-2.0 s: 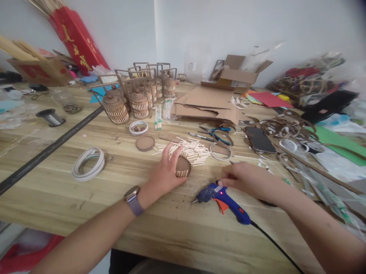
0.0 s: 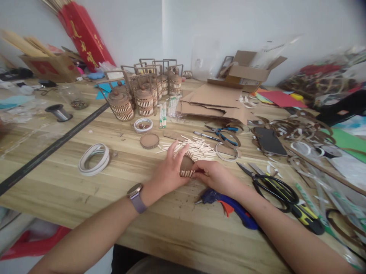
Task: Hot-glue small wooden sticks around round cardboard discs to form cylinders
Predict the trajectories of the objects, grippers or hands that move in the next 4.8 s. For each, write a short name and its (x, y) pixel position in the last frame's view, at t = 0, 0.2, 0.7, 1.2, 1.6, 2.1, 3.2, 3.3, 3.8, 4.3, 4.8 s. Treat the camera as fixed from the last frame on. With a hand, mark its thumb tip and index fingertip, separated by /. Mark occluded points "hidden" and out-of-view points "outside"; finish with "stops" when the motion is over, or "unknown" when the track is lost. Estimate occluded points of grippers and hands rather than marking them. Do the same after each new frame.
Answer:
blue hot glue gun: (225, 201) (225, 201) (225, 201) (225, 195) (225, 196) (233, 170) (224, 182) (224, 182) (224, 182) (224, 182) (230, 186)
right hand: (195, 174)/(192, 176) (194, 175)/(192, 177) (195, 174)/(193, 177) (227, 205)/(234, 209) (237, 211)/(237, 208) (222, 179)/(222, 182) (214, 189)/(212, 189) (213, 189)/(213, 190) (213, 188)/(209, 187) (213, 188)/(210, 187) (225, 191)/(222, 203)

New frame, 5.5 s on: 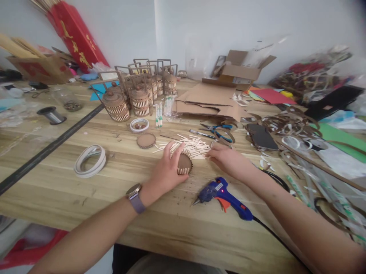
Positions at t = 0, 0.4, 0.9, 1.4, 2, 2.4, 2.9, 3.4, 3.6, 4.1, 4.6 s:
blue hot glue gun: (220, 193) (220, 193) (220, 193) (220, 193) (220, 193) (220, 193) (220, 193) (220, 192) (226, 184) (225, 163) (222, 176)
small wooden stick: hidden (204, 159) (202, 164) (191, 171) (190, 171) hidden hidden hidden hidden hidden hidden
right hand: (212, 158)/(207, 160) (209, 159)/(207, 161) (207, 162)/(204, 165) (194, 170)/(188, 168) (193, 170)/(186, 169) (192, 170)/(191, 176) (193, 171)/(187, 165) (233, 207)/(233, 204) (233, 196)/(236, 193) (214, 174)/(214, 176) (211, 181)/(209, 183)

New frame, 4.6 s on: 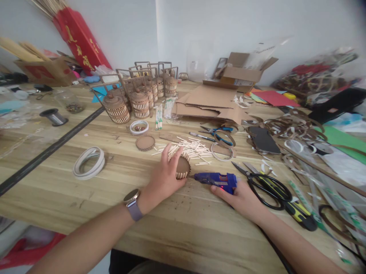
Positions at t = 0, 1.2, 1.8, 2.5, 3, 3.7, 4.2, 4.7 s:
blue hot glue gun: (221, 181) (218, 182) (218, 182) (214, 198) stops
small wooden stick: hidden hidden hidden hidden hidden hidden (201, 160) (193, 175)
right hand: (210, 186)/(208, 187) (208, 185)/(202, 181) (208, 186)/(202, 182) (212, 194)/(223, 220) outside/(197, 266) (204, 161)/(204, 161) (207, 163)/(203, 165) (198, 172)/(195, 173)

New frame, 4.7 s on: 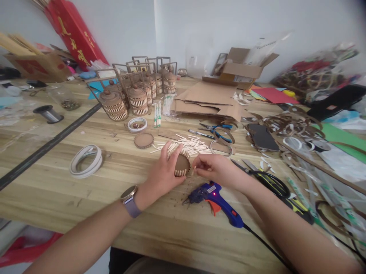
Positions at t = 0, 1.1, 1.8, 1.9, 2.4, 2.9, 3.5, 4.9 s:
blue hot glue gun: (213, 196) (213, 196) (213, 192) (218, 186) (224, 171) (219, 179) (217, 180) (212, 195)
right hand: (197, 169)/(195, 170) (190, 172)/(188, 173) (225, 207)/(227, 202) (227, 202)/(229, 195) (211, 178)/(213, 180) (208, 186)/(201, 179) (207, 185)/(200, 179) (206, 207)/(221, 216)

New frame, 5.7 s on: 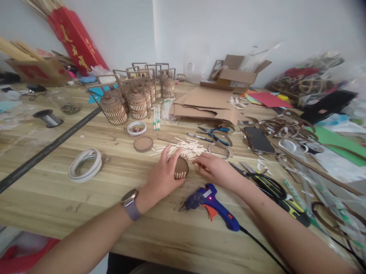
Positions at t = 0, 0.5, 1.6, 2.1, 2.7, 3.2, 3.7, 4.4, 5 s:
blue hot glue gun: (208, 199) (208, 199) (208, 199) (234, 175) (218, 180) (216, 181) (215, 181) (222, 174) (214, 195)
small wooden stick: (196, 164) (187, 175) hidden hidden hidden hidden hidden hidden hidden
right hand: (200, 166)/(193, 165) (190, 174)/(187, 176) (219, 213)/(220, 205) (228, 196)/(224, 189) (208, 188)/(207, 188) (207, 187)/(203, 186) (205, 187)/(200, 184) (211, 181)/(214, 190) (214, 191)/(231, 201)

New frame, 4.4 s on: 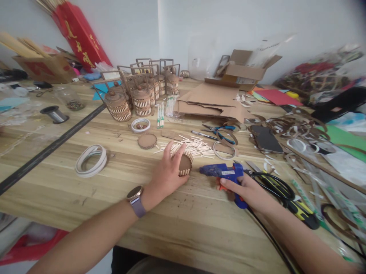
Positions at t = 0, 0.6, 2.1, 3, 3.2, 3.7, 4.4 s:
blue hot glue gun: (228, 174) (219, 194) stops
small wooden stick: hidden hidden (207, 163) (193, 174) (192, 173) hidden hidden
right hand: (216, 180)/(219, 189) (219, 190)/(237, 201) (213, 165)/(210, 168) (197, 171)/(192, 174) (195, 172)/(191, 174) (196, 167)/(195, 172) (210, 177)/(214, 181)

